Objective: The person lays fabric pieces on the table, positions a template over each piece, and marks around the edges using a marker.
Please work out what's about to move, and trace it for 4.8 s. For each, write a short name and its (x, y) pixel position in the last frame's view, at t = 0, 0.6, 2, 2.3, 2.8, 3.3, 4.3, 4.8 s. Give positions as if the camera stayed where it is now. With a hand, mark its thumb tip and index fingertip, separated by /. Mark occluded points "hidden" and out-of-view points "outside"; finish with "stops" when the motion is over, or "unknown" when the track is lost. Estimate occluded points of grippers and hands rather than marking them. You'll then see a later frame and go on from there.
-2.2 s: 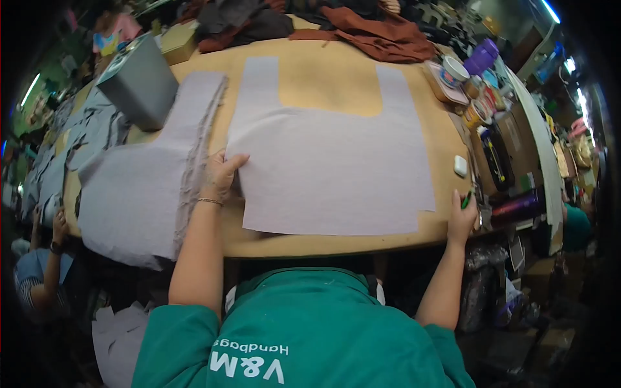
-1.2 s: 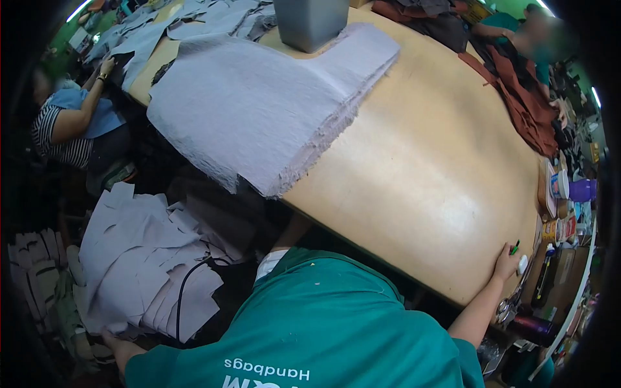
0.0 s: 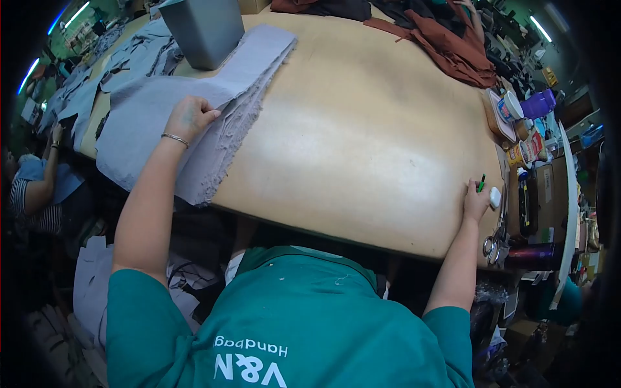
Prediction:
lavender U-shaped fabric piece: (165, 116) (148, 115) (383, 178) (387, 179) (391, 185) (441, 42) (400, 131) (399, 145)
green marker pen: (480, 184) (480, 185) (486, 189) (485, 189) (467, 234) hidden hidden hidden
left hand: (217, 113)/(209, 115) (218, 104)/(203, 113) (335, 88)/(317, 83) (351, 97)/(320, 83) (309, 163)/(296, 154) outside (304, 93)/(301, 91) (337, 93)/(319, 97)
right hand: (472, 179)/(474, 185) (471, 180)/(474, 187) (480, 178)/(477, 188) (478, 177)/(477, 188) (455, 236)/(464, 234) (538, 112)/(531, 107) (468, 183)/(476, 179) (463, 201)/(472, 196)

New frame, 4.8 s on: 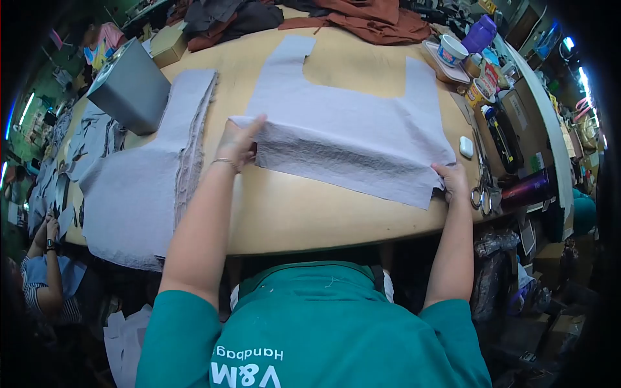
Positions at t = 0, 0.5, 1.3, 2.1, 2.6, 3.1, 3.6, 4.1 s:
lavender U-shaped fabric piece: (344, 136) (337, 166) (336, 103) stops
U-shaped cardboard template: (551, 121) (551, 121) (551, 121) (556, 132) (567, 139) (369, 179) (336, 168) (329, 166)
green marker pen: hidden hidden (427, 161) (558, 234) (544, 230) (523, 223) (448, 173) (450, 163)
left hand: (258, 115)/(247, 123) (247, 190)/(245, 177) (314, 165)/(299, 138) unknown
right hand: (431, 165)/(440, 155) (434, 173)/(439, 163) (430, 162)/(429, 153) (577, 220)/(573, 211) (583, 251)/(585, 239) (513, 221)/(506, 206) (434, 174)/(446, 170) (431, 166)/(442, 169)

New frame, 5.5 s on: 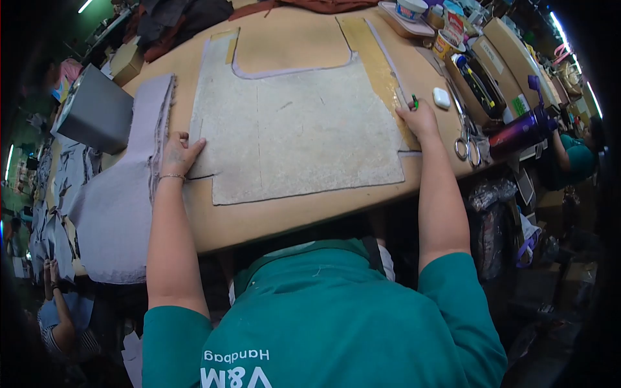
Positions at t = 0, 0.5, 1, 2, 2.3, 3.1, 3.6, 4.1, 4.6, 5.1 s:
left hand: (203, 142)/(185, 137) (206, 139)/(185, 139) (205, 136)/(187, 134) (206, 140)/(188, 133) (208, 148)/(191, 141) (209, 146)/(189, 139) (205, 128)/(195, 135) (200, 103)/(184, 111) (206, 48)/(196, 44) (201, 54)/(191, 59)

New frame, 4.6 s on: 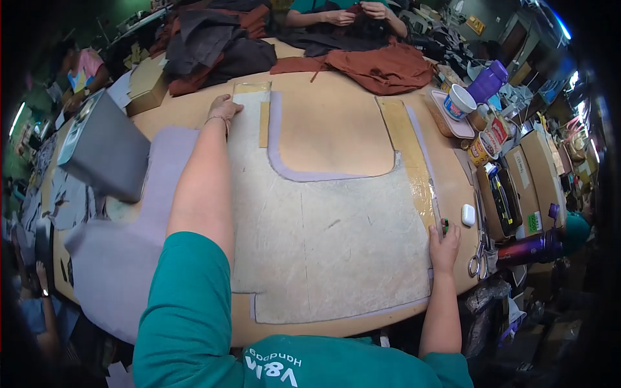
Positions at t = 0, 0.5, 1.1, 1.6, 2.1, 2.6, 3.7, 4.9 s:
U-shaped cardboard template: (335, 242) (328, 241) (331, 236) (333, 233) (335, 222) (335, 223) (332, 225) (334, 233)
left hand: (243, 107)/(231, 96) (237, 117)/(222, 115) (239, 224)/(225, 205) (247, 230)/(227, 205) (238, 244)/(223, 210) stops
right hand: (433, 228)/(445, 223) (432, 226)/(444, 223) (431, 240)/(443, 223) (431, 240)/(444, 222) (437, 237)/(442, 221) (435, 240)/(441, 224) (433, 243)/(444, 223) (432, 246)/(445, 229)

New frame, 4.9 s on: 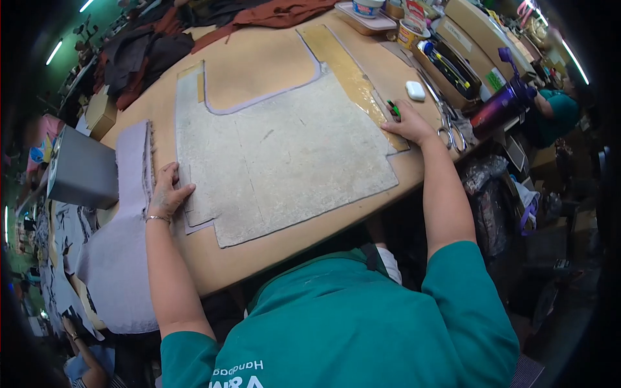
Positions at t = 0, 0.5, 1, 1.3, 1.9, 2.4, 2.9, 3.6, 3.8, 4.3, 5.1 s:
U-shaped cardboard template: (289, 155) (288, 157) (276, 160) (272, 158) (287, 159) stops
green marker pen: (394, 110) (394, 109) (418, 105) (257, 171) (206, 205) (208, 205) (210, 199) (410, 137) (404, 138) (428, 132) (415, 141)
left hand: (191, 188)/(176, 163) (191, 188)/(177, 162) (190, 200)/(171, 173) (193, 210)/(176, 174) (192, 218)/(177, 177) (190, 215)/(177, 178) (191, 217)/(176, 176) (381, 185)/(383, 163) (380, 182)/(382, 161) unknown
right hand: (382, 126)/(390, 107) (381, 126)/(390, 107) (419, 93)/(413, 99) (248, 155)/(251, 170) (198, 216)/(204, 211) (200, 216)/(205, 211) (201, 208)/(210, 205) (398, 133)/(403, 138) (391, 141)/(397, 144) (414, 132)/(420, 134) (417, 132)/(413, 137)

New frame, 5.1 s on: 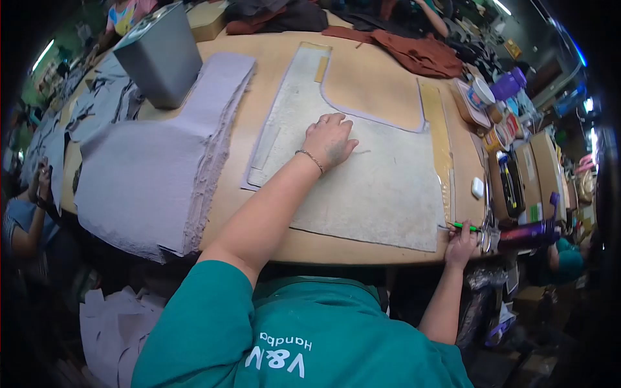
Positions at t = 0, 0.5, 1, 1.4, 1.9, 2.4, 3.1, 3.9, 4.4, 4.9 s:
green marker pen: (464, 227) (253, 137) (242, 147) (271, 96) (302, 39) (256, 97) (266, 102) (366, 57) (358, 54) (343, 45)
left hand: (354, 144)/(349, 125) (335, 144)/(321, 114) (338, 144)/(320, 113) (338, 137)/(321, 112) (338, 138)/(321, 113) (337, 141)/(322, 119) (335, 137)/(318, 115) (341, 139)/(323, 111) (325, 57)/(321, 51) (321, 57)/(319, 51)
right hand: (469, 221)/(464, 223) (248, 150)/(253, 143) (236, 162)/(244, 154) (265, 105)/(271, 100) (296, 41)/(300, 40) (251, 103)/(256, 100) (259, 109)/(264, 105) (361, 49)/(363, 54) (353, 49)/(359, 55) (336, 43)/(340, 45)

